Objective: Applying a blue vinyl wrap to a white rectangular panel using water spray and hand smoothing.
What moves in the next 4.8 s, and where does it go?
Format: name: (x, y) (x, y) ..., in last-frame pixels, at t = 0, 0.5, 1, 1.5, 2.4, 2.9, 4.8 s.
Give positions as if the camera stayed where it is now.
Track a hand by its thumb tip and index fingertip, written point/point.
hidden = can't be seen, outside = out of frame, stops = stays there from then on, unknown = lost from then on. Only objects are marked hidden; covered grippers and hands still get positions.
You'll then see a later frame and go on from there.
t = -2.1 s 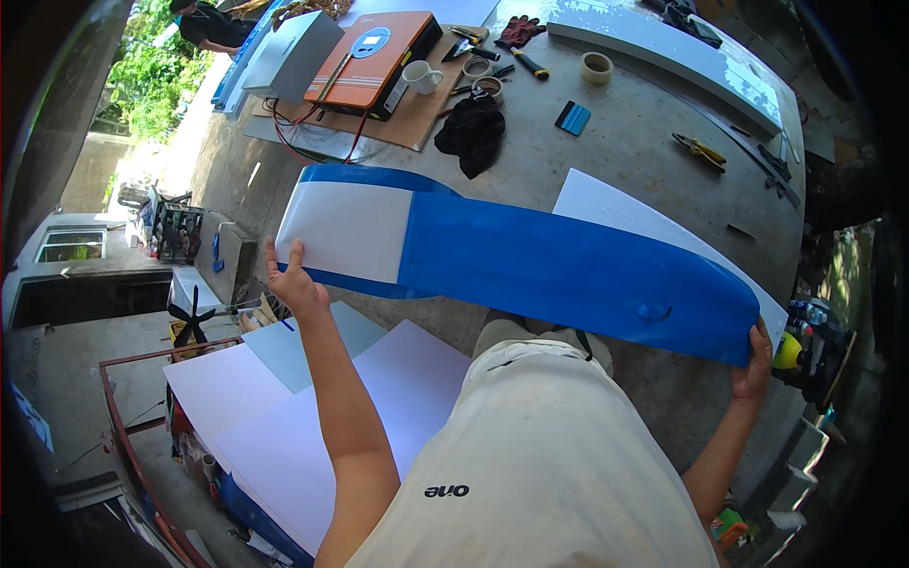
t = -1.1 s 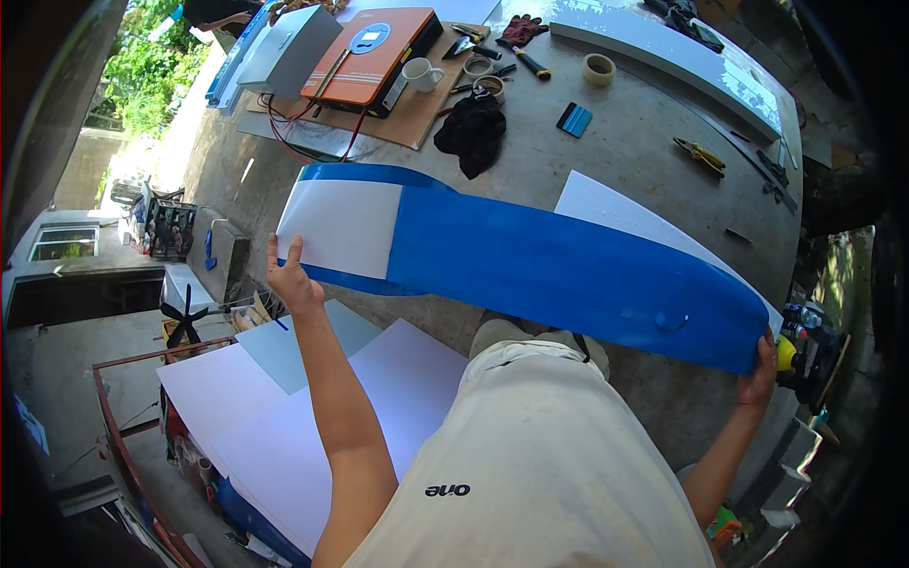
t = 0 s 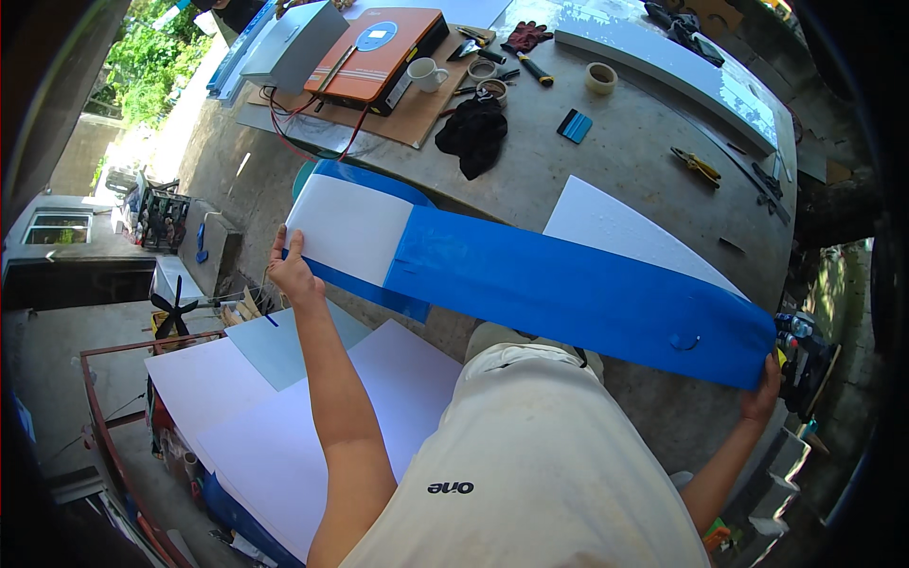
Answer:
blue vinyl strip: (589, 295) (594, 296) (598, 295) (604, 305) (622, 314) (623, 329) (756, 501)
white backing paper with blue edges: (349, 230) (354, 228) (353, 231) (355, 238) (351, 229) (354, 215) outside
left hand: (299, 232)/(282, 227) (313, 233)/(289, 225) (315, 238)/(294, 232) (311, 241)/(296, 235) (304, 225)/(293, 219) (303, 206)/(293, 201) outside
right hand: (772, 358)/(768, 337) (783, 365)/(779, 343) (787, 372)/(788, 347) (798, 380)/(796, 358) (823, 432)/(827, 409) (816, 502)/(824, 476) unknown

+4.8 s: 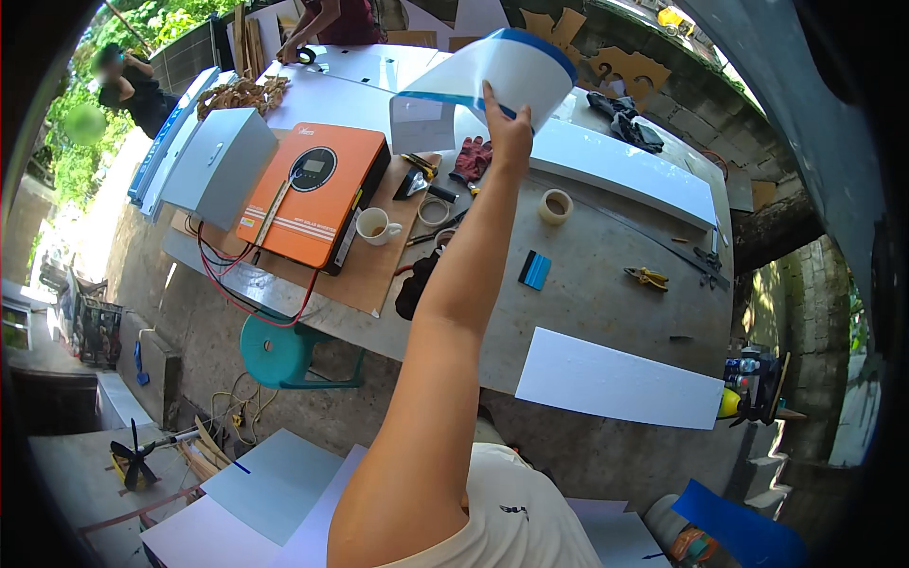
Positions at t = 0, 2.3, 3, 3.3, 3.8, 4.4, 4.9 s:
blue vinyl strip: (739, 525) (754, 479) (602, 390) (604, 394) (600, 396) (598, 395) (614, 388)
white backing paper with blue edges: (486, 82) (506, 205) stops
left hand: (528, 106)/(486, 81) (674, 421)/(671, 413) (534, 362)/(511, 348) (535, 361)/(511, 340) (530, 361)/(529, 354) (516, 374)/(512, 360) (581, 461)/(571, 450)

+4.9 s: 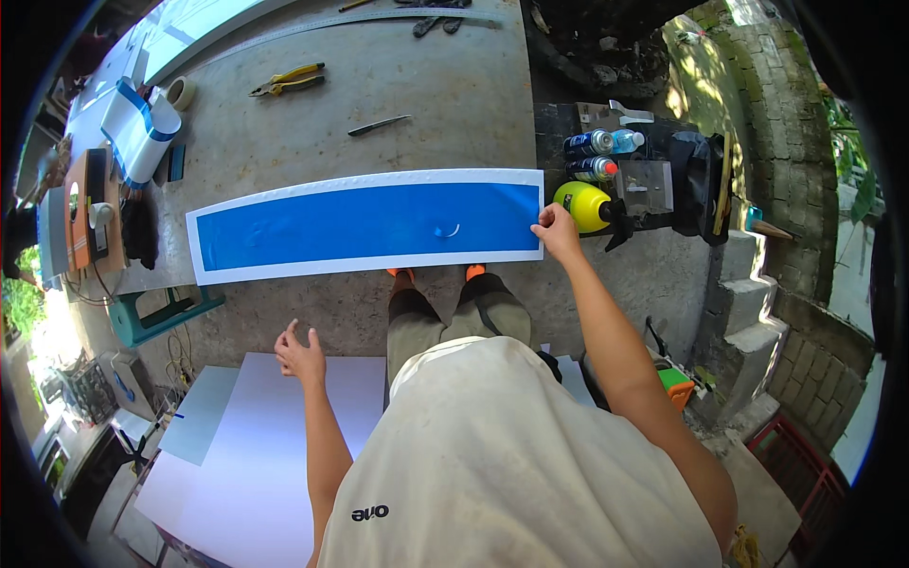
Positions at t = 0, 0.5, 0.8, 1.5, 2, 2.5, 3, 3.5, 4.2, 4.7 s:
blue vinyl strip: (366, 223) (355, 205) stops
yellow pump spray bottle: (584, 207) (584, 207) (585, 210) (495, 313) (329, 331) (303, 335) (478, 339) (595, 328) (595, 270) (581, 211)
left hand: (312, 334)/(294, 323) (377, 361)/(361, 355) (382, 365)/(368, 359) (380, 357)/(372, 351) (317, 388)/(315, 384) (305, 369)/(303, 364) (322, 339)/(317, 332) (387, 330)/(371, 319) (477, 259)/(450, 222) (540, 229)/(520, 188)
right hand: (532, 227)/(540, 218) (602, 244)/(619, 244) (600, 215)/(601, 217) (514, 267)/(534, 286) (315, 283)/(360, 299) (287, 295)/(329, 312) (486, 300)/(503, 321) (605, 300)/(604, 318) (614, 288)/(618, 292) (598, 231)/(599, 234)

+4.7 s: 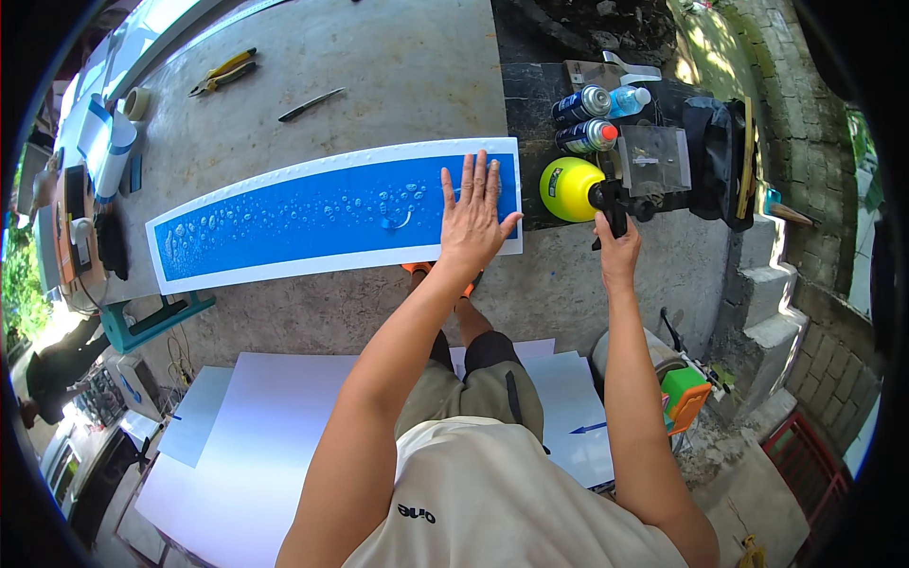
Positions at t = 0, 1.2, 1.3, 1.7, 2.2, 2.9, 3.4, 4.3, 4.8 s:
left hand: (522, 214)/(493, 163) (405, 252)/(383, 209) (416, 266)/(398, 220) (396, 252)/(394, 196) (402, 247)/(400, 195) unknown
right hand: (599, 216)/(600, 219) (501, 281)/(500, 275) (441, 274)/(438, 267) (420, 244)/(409, 228) (419, 232)/(417, 224) (417, 230)/(411, 225) (422, 232)/(414, 223) (433, 230)/(429, 217) (418, 224)/(416, 235)

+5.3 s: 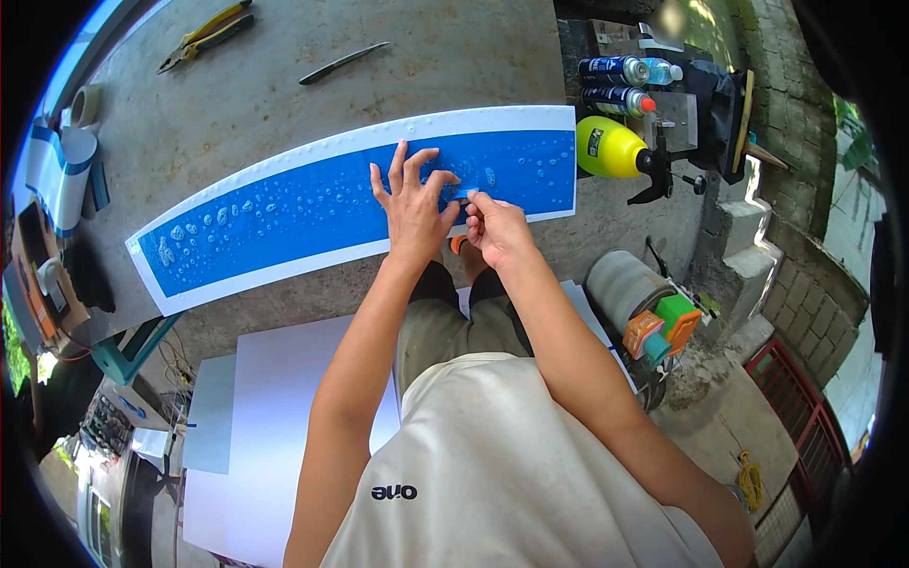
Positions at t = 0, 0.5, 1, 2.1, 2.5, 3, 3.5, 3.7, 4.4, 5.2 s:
right hand: (471, 191)/(471, 200) (470, 192)/(471, 201) (471, 195)/(472, 204) (468, 200)/(470, 207) (473, 200)/(473, 206) (473, 202)/(472, 207) (480, 220)/(478, 225) (499, 223)/(496, 224) (510, 208)/(517, 173) (552, 172)/(549, 138)

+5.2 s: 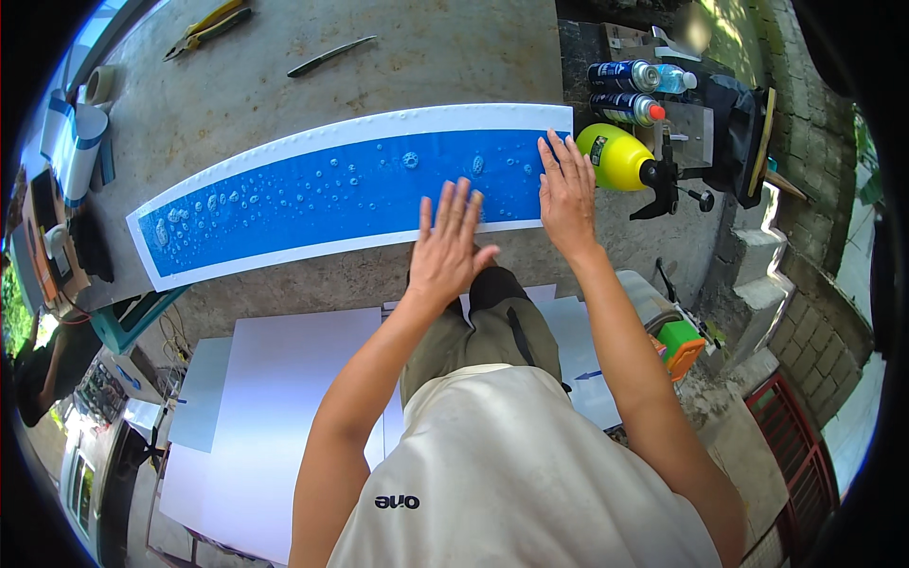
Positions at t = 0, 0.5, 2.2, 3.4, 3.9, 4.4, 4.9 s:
blue vinyl strip: (348, 189) (348, 189) (348, 189) (348, 189) (320, 173) (253, 147) (35, 255)
left hand: (499, 249)/(473, 194) (546, 176)/(516, 126) (181, 220)/(149, 212) (512, 229)/(514, 156) (503, 220)/(498, 159) (232, 369)/(239, 305) unknown
right hand: (547, 178)/(545, 141) (601, 207)/(598, 174) (400, 252)/(381, 234) (538, 194)/(556, 186) (511, 188)/(525, 170) (420, 177)/(411, 172) (271, 186)/(288, 174)

